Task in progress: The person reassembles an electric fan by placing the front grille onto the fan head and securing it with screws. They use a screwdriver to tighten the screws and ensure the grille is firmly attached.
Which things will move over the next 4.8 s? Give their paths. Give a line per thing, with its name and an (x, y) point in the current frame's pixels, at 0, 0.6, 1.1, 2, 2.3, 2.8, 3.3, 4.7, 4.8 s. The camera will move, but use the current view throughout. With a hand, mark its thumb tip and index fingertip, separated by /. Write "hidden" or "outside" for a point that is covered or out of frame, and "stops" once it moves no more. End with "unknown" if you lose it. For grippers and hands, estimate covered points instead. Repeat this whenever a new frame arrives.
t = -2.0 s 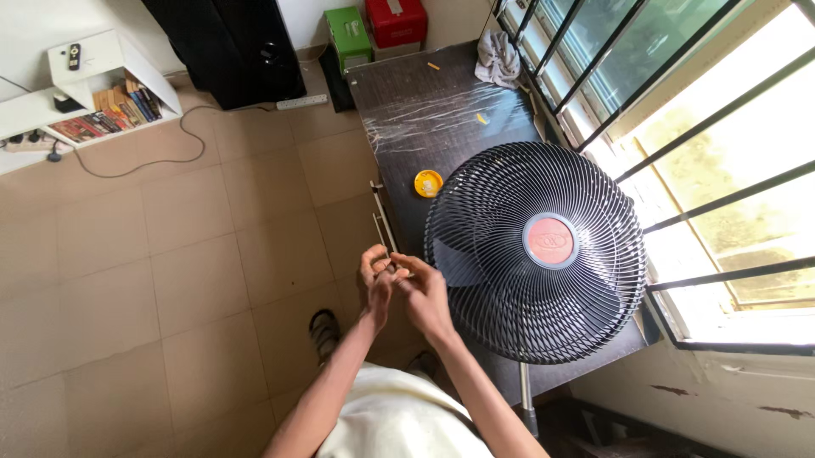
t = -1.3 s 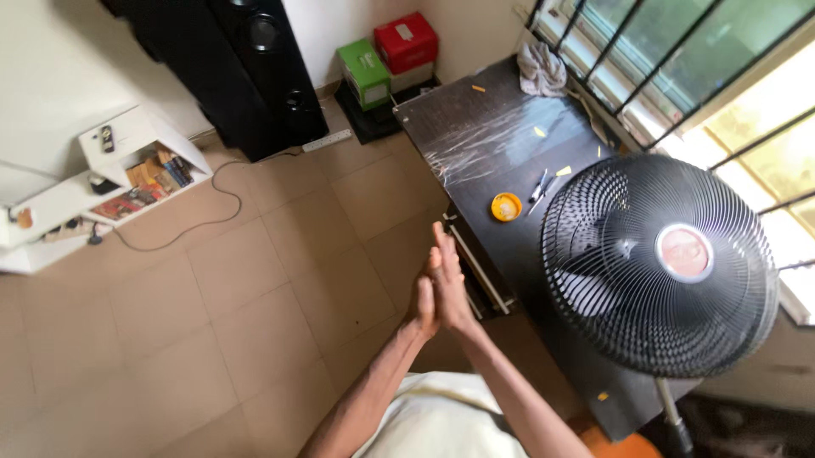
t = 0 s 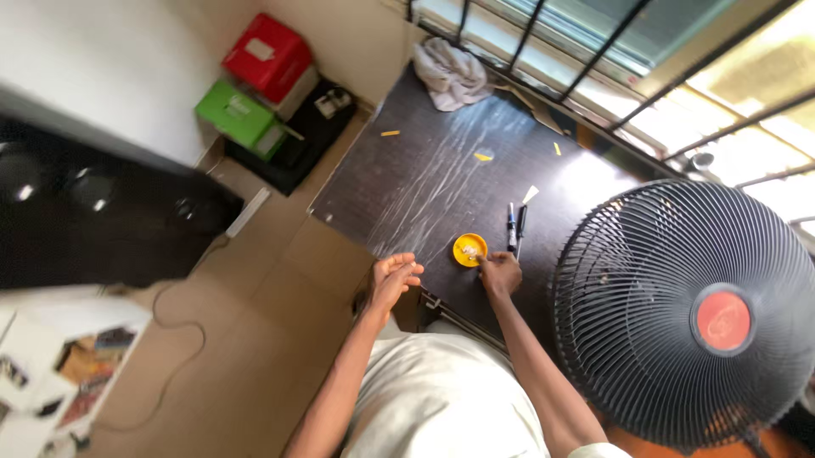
small round yellow dish: (470, 249) (466, 256) (460, 232) stops
left hand: (412, 265)/(411, 259) (405, 247)/(419, 211) (397, 251)/(424, 219) (403, 255)/(419, 219) stops
right hand: (478, 256)/(490, 256) (445, 252)/(487, 256) (466, 253)/(471, 254) (485, 261)/(485, 261) (459, 248)/(465, 248) (448, 246)/(452, 242) (454, 246)/(456, 245) (463, 265)/(466, 266) (463, 265)/(466, 266)

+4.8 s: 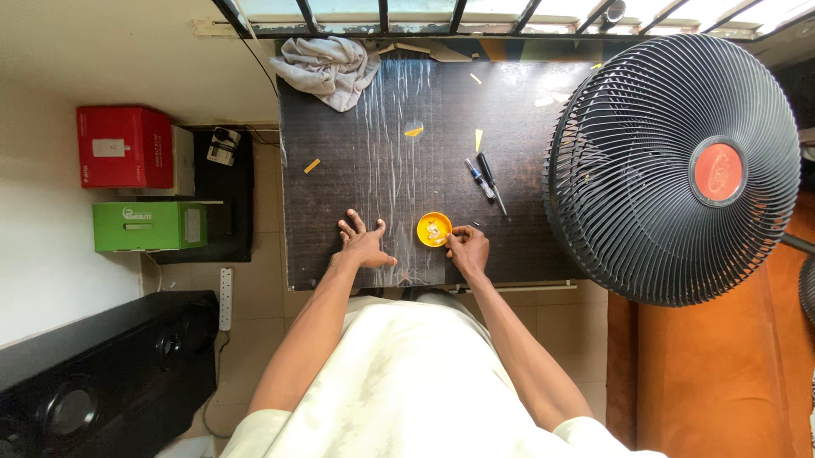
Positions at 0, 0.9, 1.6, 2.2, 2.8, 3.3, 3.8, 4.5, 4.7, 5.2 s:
right hand: (450, 234)/(452, 231) (435, 222)/(439, 219) (478, 238)/(480, 237) (451, 236)/(454, 234) (435, 224)/(435, 215) (450, 234)/(451, 226) (439, 233)/(443, 229) (466, 225)/(469, 225) (465, 224)/(469, 224) (462, 228)/(465, 231)

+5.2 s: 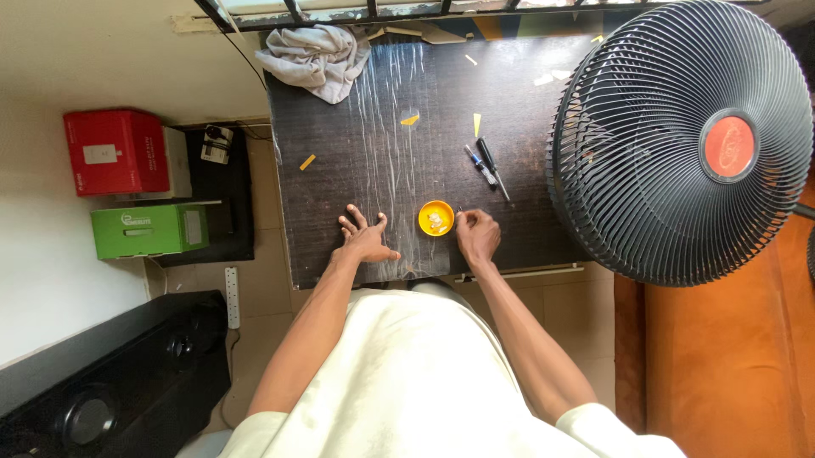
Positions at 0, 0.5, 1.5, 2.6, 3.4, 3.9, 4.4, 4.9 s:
small round yellow dish: (436, 218) (420, 213) (418, 196) stops
small metal screw: hidden hidden hidden (514, 269) (650, 340) (677, 331) (703, 305) (713, 301)
left hand: (397, 258)/(382, 214) (399, 258)/(383, 213) (397, 258)/(386, 208) (377, 249)/(379, 196) (647, 339)/(644, 339) (672, 323)/(665, 328) (698, 301)/(694, 305) (716, 298)/(709, 298)
right hand: (461, 215)/(465, 217) (434, 220)/(432, 228) (467, 203)/(471, 203) (523, 265)/(524, 260) (660, 349)/(654, 345) (694, 343)/(683, 337) (725, 314)/(706, 314) (729, 304)/(710, 304)

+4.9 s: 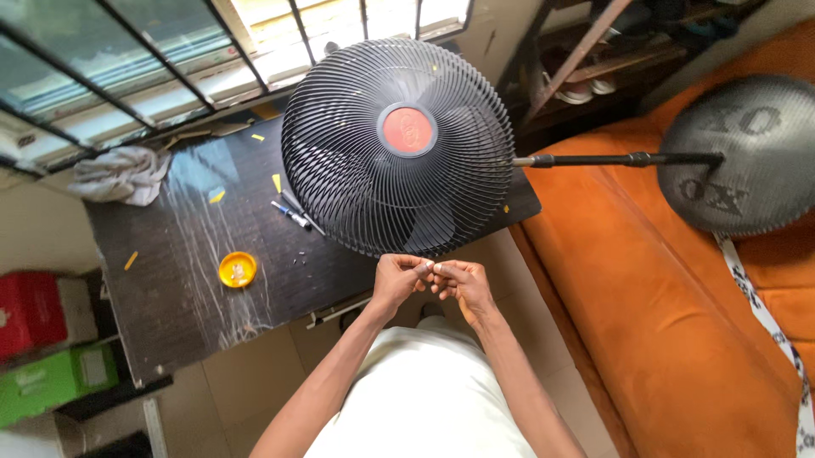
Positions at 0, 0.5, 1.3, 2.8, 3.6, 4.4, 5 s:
left hand: (430, 262)/(432, 265) (426, 257)/(425, 271) (422, 257)/(420, 270) (423, 256)/(423, 269) (424, 257)/(425, 268) (389, 251)/(400, 268) (256, 259)/(253, 254)
right hand: (439, 264)/(432, 270) (450, 254)/(447, 260) (446, 256)/(442, 261) (445, 255)/(445, 258) (448, 258)/(447, 260) (418, 244)/(412, 256) (288, 242)/(293, 237)

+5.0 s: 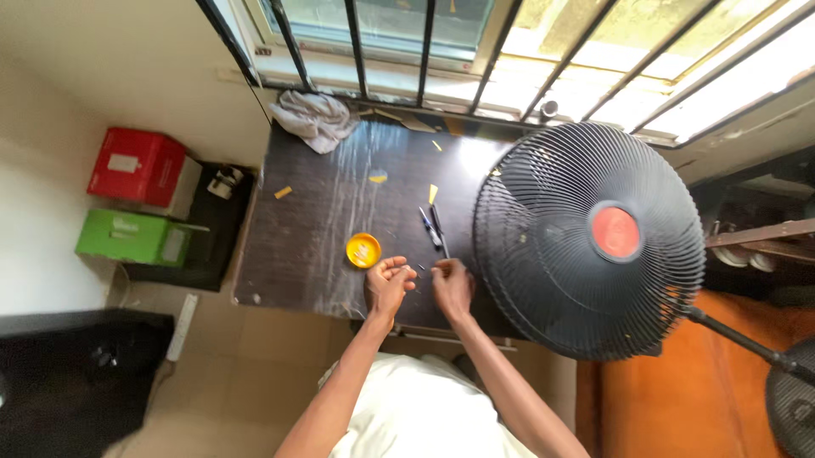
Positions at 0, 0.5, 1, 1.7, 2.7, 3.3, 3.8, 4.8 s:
black-handled screwdriver: (438, 226) (446, 230) (413, 210) (446, 227) (629, 408) (634, 404) (637, 406) (629, 379)
small metal screw: hidden hidden hidden hidden hidden (597, 416) (585, 394) (593, 373)
left hand: (407, 269)/(404, 262) (388, 226)/(391, 221) (413, 207)/(416, 204) (439, 232)/(451, 219) (638, 447)/(651, 411) (593, 419)/(594, 410) (581, 398)/(580, 388) (593, 374)/(581, 376)
right hand: (436, 267)/(440, 263) (448, 255)/(450, 255) (413, 249)/(413, 248) (433, 262)/(441, 264) (636, 434)/(624, 422) (657, 429)/(645, 417) (644, 422)/(643, 409) (649, 401)/(648, 389)

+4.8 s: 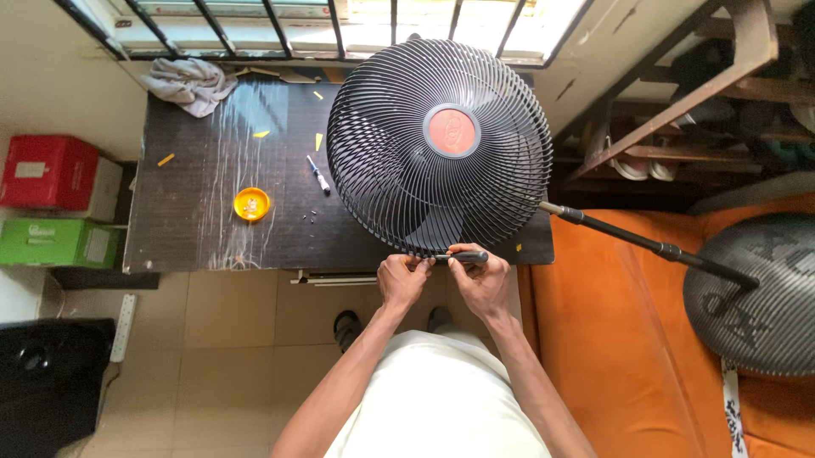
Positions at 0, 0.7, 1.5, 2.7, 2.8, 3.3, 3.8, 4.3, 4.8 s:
black-handled screwdriver: (463, 257) (455, 257) (452, 253) (448, 244) (449, 242) (446, 242) (443, 241) stops
left hand: (430, 258)/(424, 264) (428, 256)/(422, 262) (430, 256)/(423, 262) (430, 255)/(424, 252) (429, 254)/(422, 249) (428, 250)/(434, 243) (430, 249)/(432, 241) (421, 258)/(427, 263) (404, 228)/(423, 249)
right hand: (452, 259)/(451, 249) (444, 259)/(443, 248) (439, 253)/(448, 248) (418, 237)/(457, 248) (418, 237)/(459, 249) (418, 236)/(452, 243) (438, 244)/(439, 237) (430, 238)/(442, 239) (438, 248)/(435, 223)

